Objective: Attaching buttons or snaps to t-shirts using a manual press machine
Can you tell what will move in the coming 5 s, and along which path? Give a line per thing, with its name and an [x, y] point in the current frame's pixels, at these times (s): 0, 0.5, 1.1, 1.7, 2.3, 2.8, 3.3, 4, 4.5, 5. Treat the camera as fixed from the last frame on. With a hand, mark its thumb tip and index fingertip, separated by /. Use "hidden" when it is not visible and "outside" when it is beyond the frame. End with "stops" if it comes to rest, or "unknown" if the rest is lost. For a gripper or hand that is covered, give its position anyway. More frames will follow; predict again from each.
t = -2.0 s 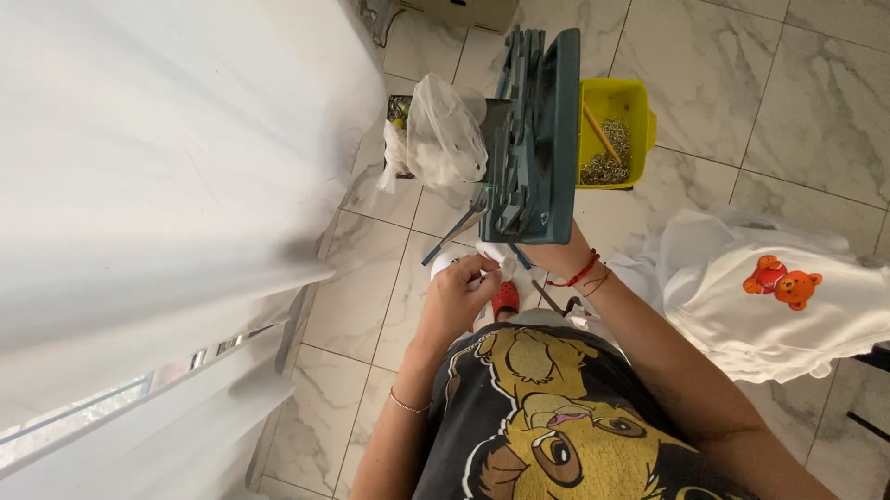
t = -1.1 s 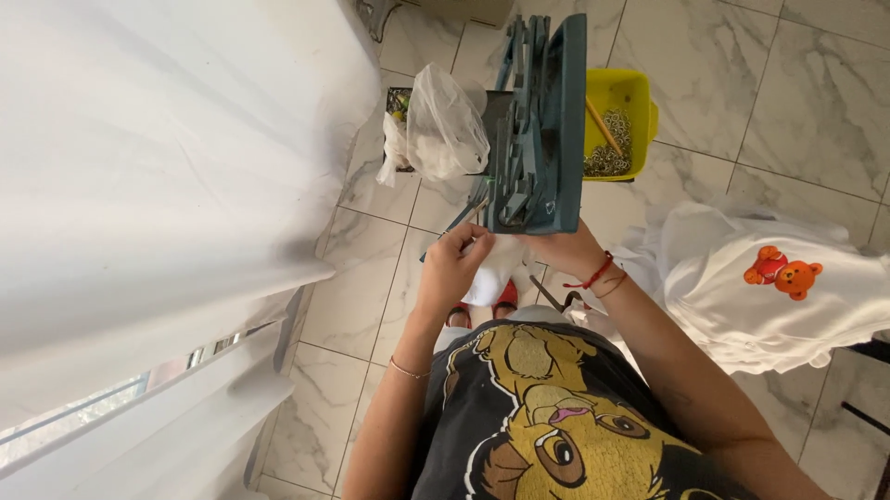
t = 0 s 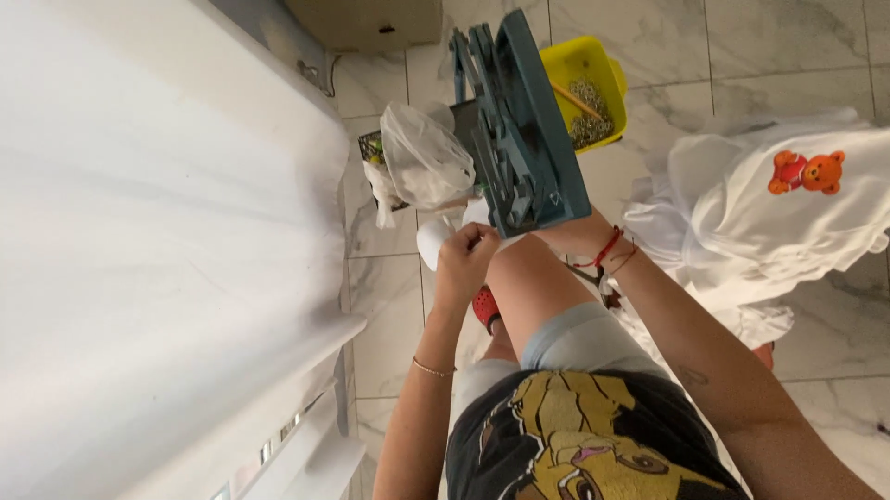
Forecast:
small white t-shirt: [438, 239] [510, 250] [550, 261] [568, 270] [509, 285] [494, 296] [490, 294] [488, 298] [481, 295] [483, 292]
left hand: [493, 238]/[497, 245] [493, 234]/[496, 238] [540, 270]/[537, 268] [554, 269]/[535, 267] [532, 286]/[504, 272] [496, 295]/[472, 278] [484, 293]/[464, 280] [471, 298]/[463, 287] [472, 288]/[459, 278] [474, 286]/[462, 279]
right hand: [520, 192]/[525, 204] [519, 216]/[538, 222] [578, 217]/[572, 209] [557, 137]/[555, 136] [538, 174]/[556, 187] [519, 233]/[516, 225] [532, 235]/[519, 211] [580, 118]/[579, 114] [517, 206]/[516, 194] [503, 227]/[512, 206]

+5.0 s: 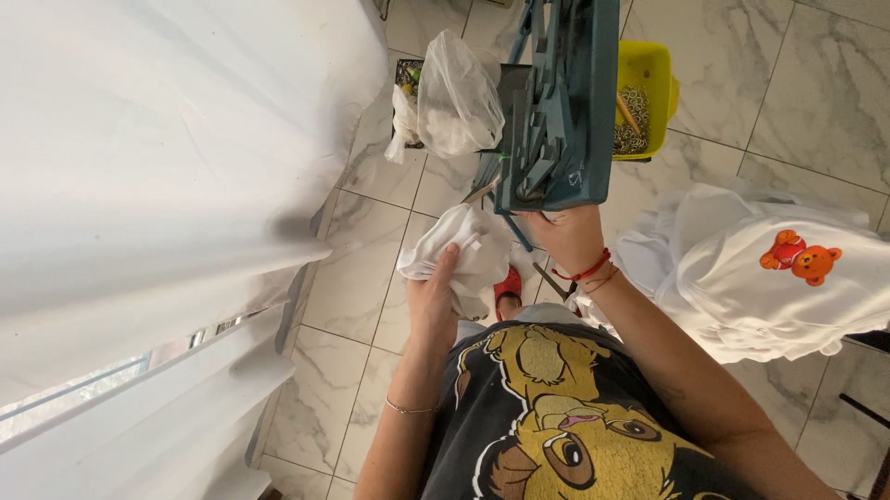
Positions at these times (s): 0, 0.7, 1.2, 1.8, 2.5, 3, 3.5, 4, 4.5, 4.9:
small white t-shirt: [462, 253] [444, 244] [461, 257] [506, 236] [493, 245] [484, 238] [483, 230] [486, 233] [487, 240] [507, 254]
left hand: [455, 243]/[445, 234] [443, 262]/[404, 252] [492, 266]/[487, 262] [508, 224]/[506, 226] [499, 211]/[501, 209] [499, 208]/[500, 210] [496, 201]/[495, 208] [494, 204]/[497, 210] [503, 225]/[501, 222] [510, 245]/[506, 243]
right hand: [505, 197]/[521, 180] [470, 248]/[471, 243] [501, 255]/[493, 257] [518, 218]/[522, 214] [514, 192]/[519, 190] [520, 184]/[523, 181] [532, 178]/[535, 179] [531, 164]/[531, 164] [588, 171]/[589, 168] [590, 92]/[590, 91]

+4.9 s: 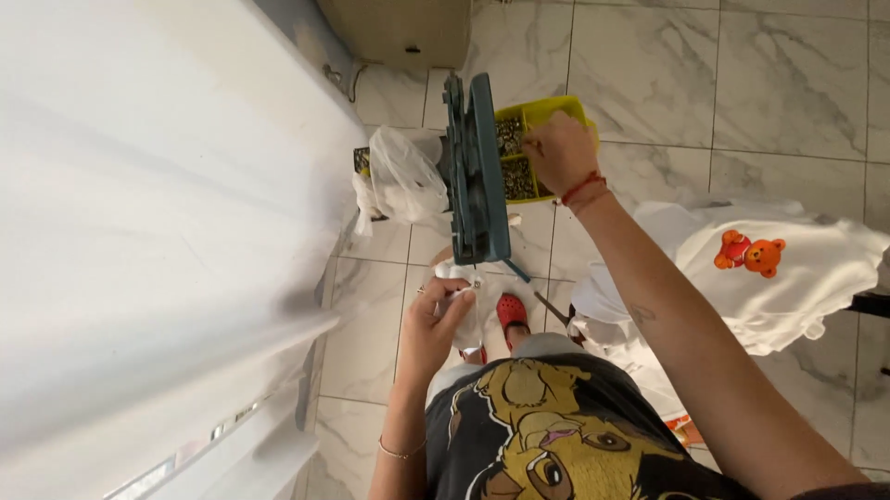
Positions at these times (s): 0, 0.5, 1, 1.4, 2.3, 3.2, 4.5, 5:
small white t-shirt: [470, 303] [463, 306] [450, 312] [446, 309] [434, 347] [451, 304] [439, 295] [440, 296]
left hand: [470, 295]/[468, 293] [458, 303]/[458, 300] [448, 305]/[448, 302] [439, 305]/[440, 302] [365, 372]/[373, 372] [452, 331]/[450, 305] [470, 309]/[441, 293] [468, 310]/[439, 292]
right hand: [525, 142]/[526, 141] [512, 132]/[519, 135] [511, 177]/[516, 180] [529, 173]/[526, 170] [497, 316]/[488, 310] [514, 176]/[522, 189] [560, 168]/[561, 164] [559, 169]/[554, 161]

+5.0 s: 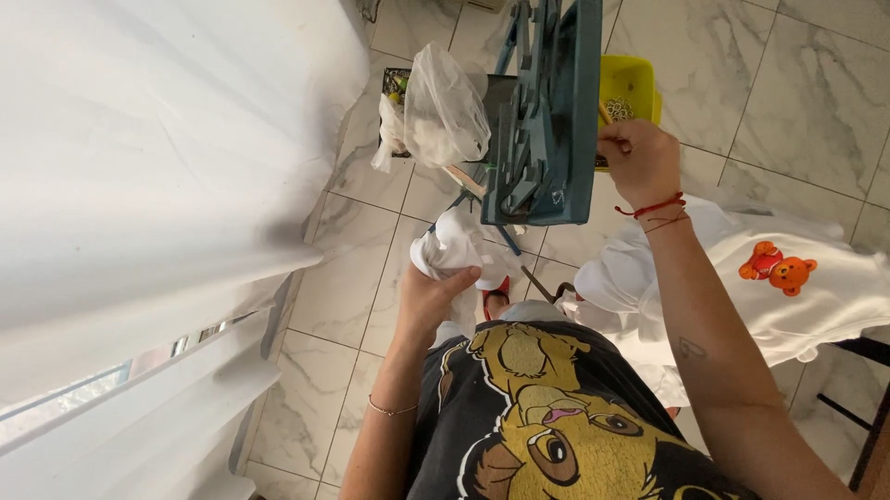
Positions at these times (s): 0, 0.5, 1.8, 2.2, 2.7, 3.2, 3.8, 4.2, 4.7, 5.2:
small white t-shirt: [455, 253] [453, 256] [457, 274] [474, 264] [484, 257] [483, 256] [490, 247] [488, 253] [487, 252] [499, 265]
left hand: [485, 273]/[453, 249] [485, 277]/[452, 253] [476, 274]/[463, 251] [495, 288]/[497, 260] [489, 236]/[490, 233] [485, 221]/[487, 222] [484, 216]/[484, 222] [481, 228]/[480, 231] [484, 223]/[487, 226] [488, 247]/[491, 246]
right hand: [602, 141]/[600, 131] [606, 141]/[603, 136] [484, 279]/[478, 270] [497, 270]/[495, 277] [506, 231]/[506, 223] [497, 207]/[503, 197] [511, 206]/[508, 199] [543, 214]/[540, 209] [545, 188]/[541, 182] [576, 210]/[572, 205]

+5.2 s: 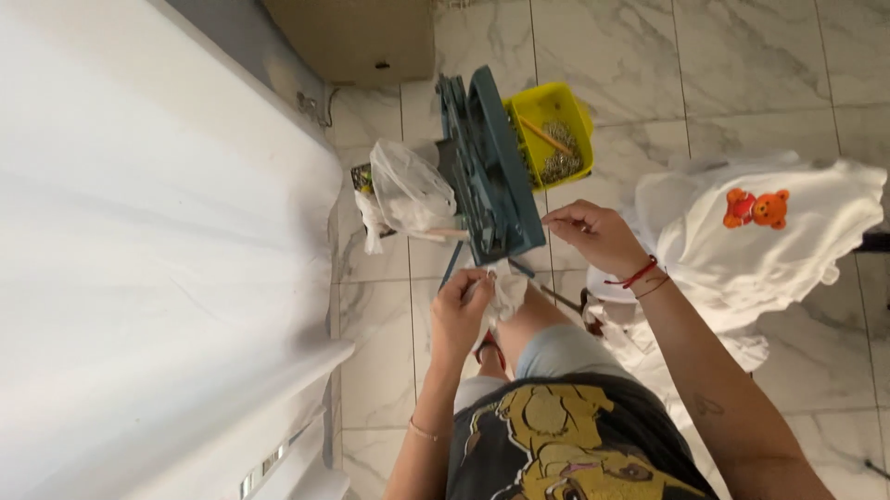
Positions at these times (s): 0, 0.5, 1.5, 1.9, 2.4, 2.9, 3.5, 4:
small white t-shirt: [503, 294] [527, 299] [515, 295] [516, 291] [508, 293] [495, 310] [483, 320] [486, 329]
left hand: [487, 282]/[490, 280] [513, 299]/[516, 302] [503, 304]/[503, 304] [501, 297]/[502, 297] [495, 301]/[496, 301] [484, 309]/[486, 309] [476, 322]/[477, 319] [476, 330]/[479, 329]
right hand: [551, 223]/[547, 219] [506, 128]/[511, 129] [495, 254]/[496, 240] [548, 155]/[549, 155] [550, 157]/[551, 154] [558, 151]/[551, 149] [513, 235]/[515, 234] [502, 234]/[505, 245]

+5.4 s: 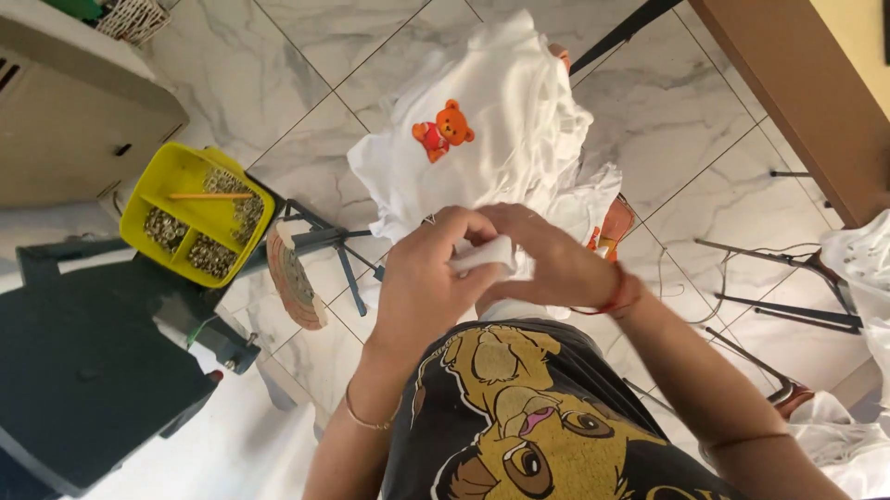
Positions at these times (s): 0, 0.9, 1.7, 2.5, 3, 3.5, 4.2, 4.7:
small white t-shirt: [489, 261] [487, 142] [486, 145] [451, 150] [447, 151] [462, 138] [453, 141] [457, 132]
left hand: [497, 261]/[495, 235] [487, 200]/[481, 196] [544, 238]/[541, 233] [384, 171]/[373, 174] [422, 168]/[420, 177] [423, 149]/[448, 164] [406, 157]/[395, 161] [395, 159]/[383, 152]
right hand: [468, 294]/[458, 223] [540, 75]/[602, 83] [543, 50]/[557, 56] [433, 149]/[445, 141] [435, 160]/[450, 152] [537, 35]/[513, 38] [489, 61]/[493, 70] [418, 155]/[405, 140]

